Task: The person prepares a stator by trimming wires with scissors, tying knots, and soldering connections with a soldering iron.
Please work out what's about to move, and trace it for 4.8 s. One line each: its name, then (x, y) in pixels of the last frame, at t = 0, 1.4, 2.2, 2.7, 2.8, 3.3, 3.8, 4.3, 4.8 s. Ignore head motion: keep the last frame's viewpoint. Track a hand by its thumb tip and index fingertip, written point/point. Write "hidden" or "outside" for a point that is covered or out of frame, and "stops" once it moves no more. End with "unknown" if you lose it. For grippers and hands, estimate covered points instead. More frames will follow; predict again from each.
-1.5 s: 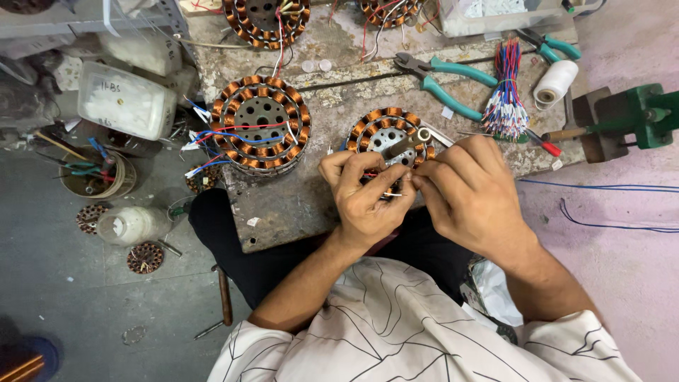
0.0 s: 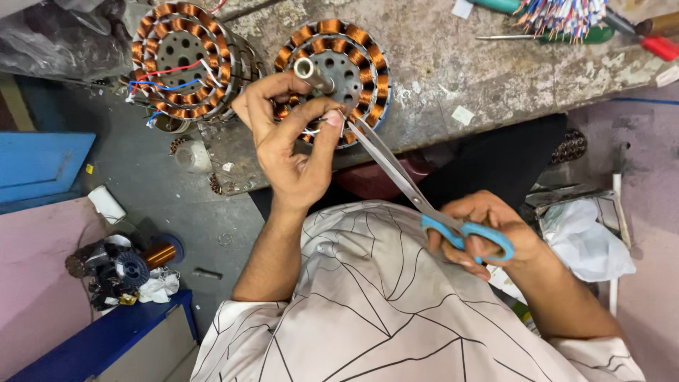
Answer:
blue-handled scissors: (422, 205) (456, 182) (501, 81) stops
copper-wound stator with metal shaft: (331, 81) (323, 84) (291, 84) (304, 93) (307, 91) (298, 87) (309, 82) (306, 87) (302, 87)
left hand: (341, 116)/(337, 106) (334, 119)/(326, 107) (312, 123)/(305, 111) (324, 136)/(310, 119) (323, 131)/(311, 118) (324, 130)/(315, 114) (323, 125)/(313, 113) (328, 133)/(319, 115) (325, 128)/(316, 114)
right hand: (482, 241)/(438, 245) (484, 227)/(455, 217) (347, 127)/(310, 111) (346, 127)/(332, 112) (348, 128)/(347, 111) (341, 114)/(316, 106) (355, 117)/(357, 105) (358, 127)/(333, 118) (341, 126)/(324, 110)

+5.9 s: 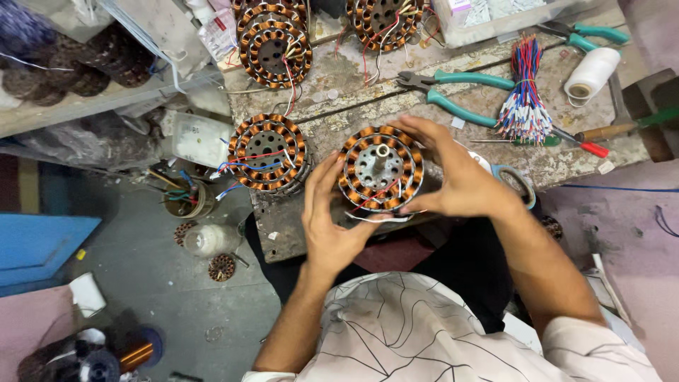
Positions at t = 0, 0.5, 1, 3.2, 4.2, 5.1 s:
copper-wound stator with metal shaft: (380, 169) (403, 159) (415, 158) (388, 162) (377, 153) (395, 160)
left hand: (389, 213)/(342, 161) (390, 207)/(391, 196) (403, 102)/(404, 77) unknown
right hand: (403, 214)/(407, 115) (422, 200)/(423, 160) (443, 138)/(451, 126) (397, 205)/(397, 194) (405, 170)/(402, 165) (425, 143)/(421, 127)

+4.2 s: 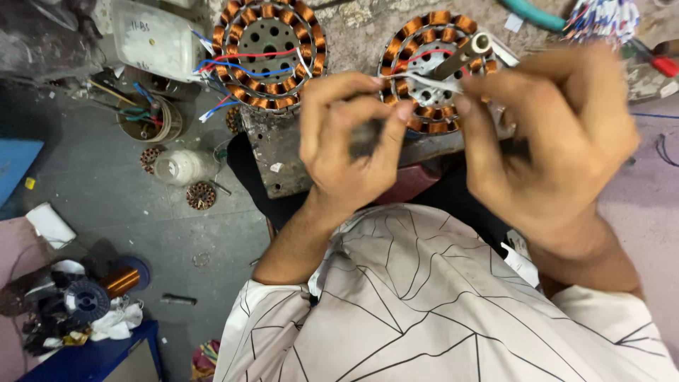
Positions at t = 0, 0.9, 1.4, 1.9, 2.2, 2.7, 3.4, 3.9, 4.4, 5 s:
copper-wound stator with metal shaft: (437, 72) (445, 85) (456, 79) (446, 80) (443, 83) (445, 86) (477, 96) (450, 66) (439, 73) (453, 75)
left hand: (410, 105)/(392, 102) (411, 85)/(449, 61) (399, 75)/(415, 70) (399, 94)/(408, 81) (431, 82)/(438, 59) (428, 64)/(436, 51) (448, 66)/(452, 12) (380, 71)/(374, 61) (406, 77)/(400, 65) (467, 116)/(474, 100)
right hand: (477, 99)/(480, 93) (487, 59)/(487, 34) (487, 72)/(493, 43) (466, 88)/(487, 65) (464, 90)/(473, 39) (473, 89)/(481, 65) (490, 59)/(508, 38) (442, 132)/(453, 120) (453, 175)/(442, 168) (528, 122)/(507, 90)

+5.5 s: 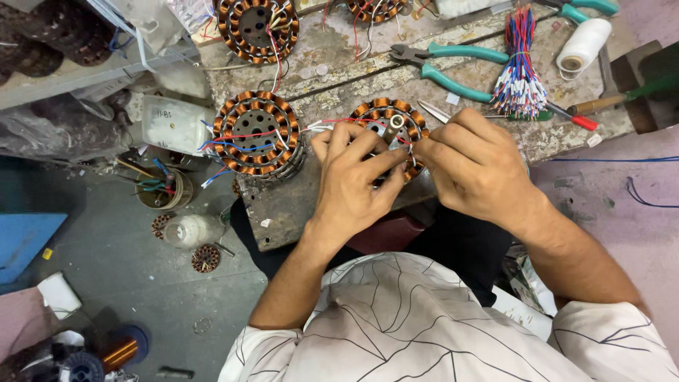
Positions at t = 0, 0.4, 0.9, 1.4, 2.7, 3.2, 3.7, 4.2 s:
right hand: (431, 156)/(418, 145) (420, 158)/(421, 150) (416, 145)/(420, 137) (419, 137)/(426, 134) (457, 167)/(428, 157) (413, 145)/(413, 136) (409, 149)/(408, 138) (420, 166)/(423, 159)

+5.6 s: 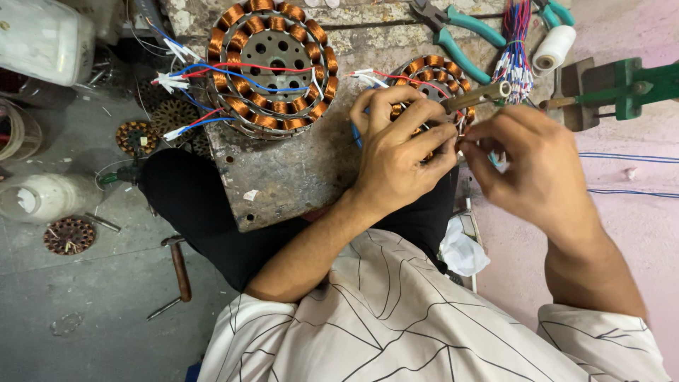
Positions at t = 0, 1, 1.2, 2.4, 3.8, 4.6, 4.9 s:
right hand: (466, 146)/(472, 138) (469, 150)/(473, 140) (471, 132)/(475, 119) (471, 141)/(480, 134) (474, 138)/(483, 131) (471, 138)/(478, 129) (471, 130)/(482, 124)

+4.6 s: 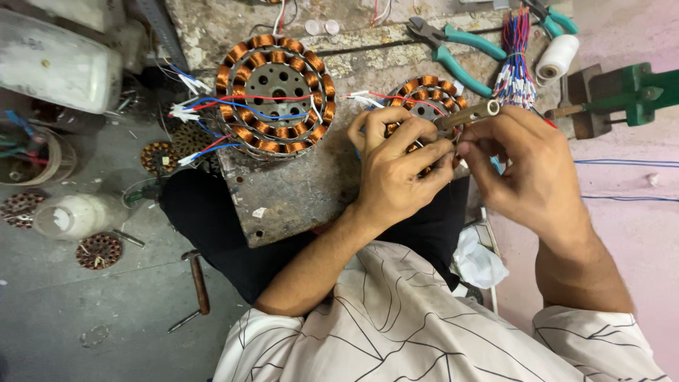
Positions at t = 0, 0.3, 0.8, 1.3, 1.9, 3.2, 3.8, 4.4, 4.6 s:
blue-handled scissors: hidden hidden (481, 134) (514, 187) (456, 236) (490, 146) hidden hidden hidden
copper-wound stator with metal shaft: (425, 122) (427, 123) (441, 125) (450, 130) (447, 129) (453, 136) (448, 129) (440, 125) (438, 125)
right hand: (464, 150)/(470, 141) (464, 141)/(475, 135) (498, 167)/(502, 150) (528, 231)/(503, 208) (509, 262)/(476, 284) (503, 180)/(514, 161) (494, 171)/(480, 155) (473, 153)/(479, 143) (470, 150)/(473, 145)

